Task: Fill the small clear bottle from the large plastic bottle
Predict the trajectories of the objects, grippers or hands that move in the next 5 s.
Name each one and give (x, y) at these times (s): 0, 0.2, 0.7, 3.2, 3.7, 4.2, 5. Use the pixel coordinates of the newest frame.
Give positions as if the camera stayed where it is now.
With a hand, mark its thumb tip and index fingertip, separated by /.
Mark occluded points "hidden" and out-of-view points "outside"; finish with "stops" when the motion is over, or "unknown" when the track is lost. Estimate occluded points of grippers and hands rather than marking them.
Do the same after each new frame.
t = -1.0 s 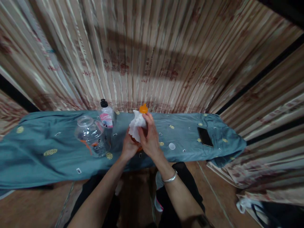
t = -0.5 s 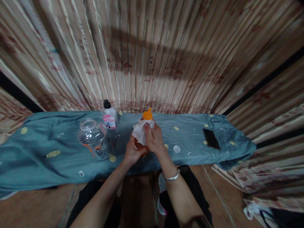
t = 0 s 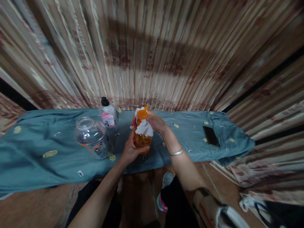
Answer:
orange pump bottle: (143, 135) (143, 135) (146, 129) (139, 137) (134, 131) (143, 125) (150, 125)
white tissue: (143, 127) (140, 123) (147, 126) (143, 167) (145, 122) (145, 123) (156, 138)
left hand: (149, 146)/(141, 131) (149, 147)/(141, 132) (152, 143)/(144, 129) (145, 139)/(139, 132) (139, 131)/(134, 126) (146, 138)/(136, 124) (153, 134)/(145, 126)
right hand: (134, 112)/(136, 121) (125, 110)/(129, 116) (139, 125)/(141, 122) (149, 140)/(143, 139) (137, 112)/(133, 119) (137, 128)/(145, 114) (151, 133)/(149, 130)

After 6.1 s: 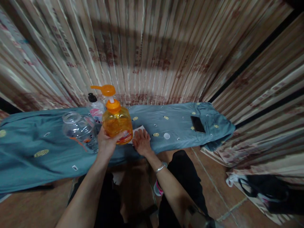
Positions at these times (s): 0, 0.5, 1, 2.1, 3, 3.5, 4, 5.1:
orange pump bottle: (116, 121) (147, 117) (164, 108) (166, 105) stops
white tissue: (139, 132) (143, 139) stops
small clear bottle with pink label: (97, 111) (97, 111) (97, 111) (97, 111) (97, 111) (97, 111) hidden (136, 129)
black bottle cap: (92, 98) (92, 98) (92, 98) (92, 98) (92, 98) (92, 98) hidden (141, 115)
left hand: (127, 130)/(115, 121) (151, 126)/(142, 119) (162, 118)/(158, 113) (150, 136)/(147, 131) unknown
right hand: (133, 140)/(135, 132) (142, 136)/(149, 118) (157, 121)/(163, 114) (164, 131)/(170, 122) (164, 137)/(168, 130) (123, 123)/(124, 111) unknown

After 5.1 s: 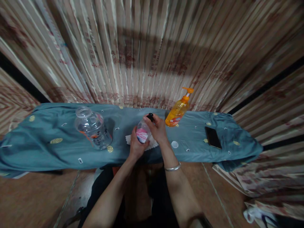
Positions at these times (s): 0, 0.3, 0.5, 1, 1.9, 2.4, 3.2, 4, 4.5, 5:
small clear bottle with pink label: (143, 131) (145, 131) (144, 132) (144, 132) (144, 132) (146, 131) (145, 131) (148, 125) (145, 126) (145, 126)
black bottle cap: (150, 117) (150, 118) (147, 118) (147, 118) (149, 118) (162, 111) (170, 135) stops
left hand: (148, 141)/(137, 126) (146, 136)/(142, 130) (145, 136)/(141, 131) (145, 136)/(141, 131) (146, 136)/(142, 131) (146, 137)/(142, 131) (149, 143)/(139, 129) (143, 146)/(128, 129) (89, 142)/(58, 131) (102, 135)/(98, 132)
right hand: (143, 116)/(143, 118) (147, 118)/(147, 115) (151, 118)/(153, 112) (145, 122)/(149, 114) (143, 125)/(147, 117) (158, 114)/(159, 110) (169, 137)/(169, 131) (142, 133)/(146, 130) stops

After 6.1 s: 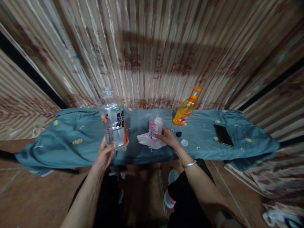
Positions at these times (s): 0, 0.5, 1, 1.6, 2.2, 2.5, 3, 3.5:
small clear bottle with pink label: (156, 126) (165, 121) (161, 123) (156, 125) (152, 123) stops
large clear plastic bottle: (113, 119) (115, 118) (120, 120) (123, 124) (122, 127) (122, 128) (121, 130) (118, 132)
left hand: (119, 143)/(114, 132) (108, 135)/(110, 131) (105, 132)/(109, 128) (108, 134)/(113, 132) (105, 134)/(108, 131) (106, 135)/(109, 131) (106, 135)/(110, 130) (104, 138)/(105, 129)
right hand: (153, 135)/(156, 130) (158, 129)/(162, 123) unknown

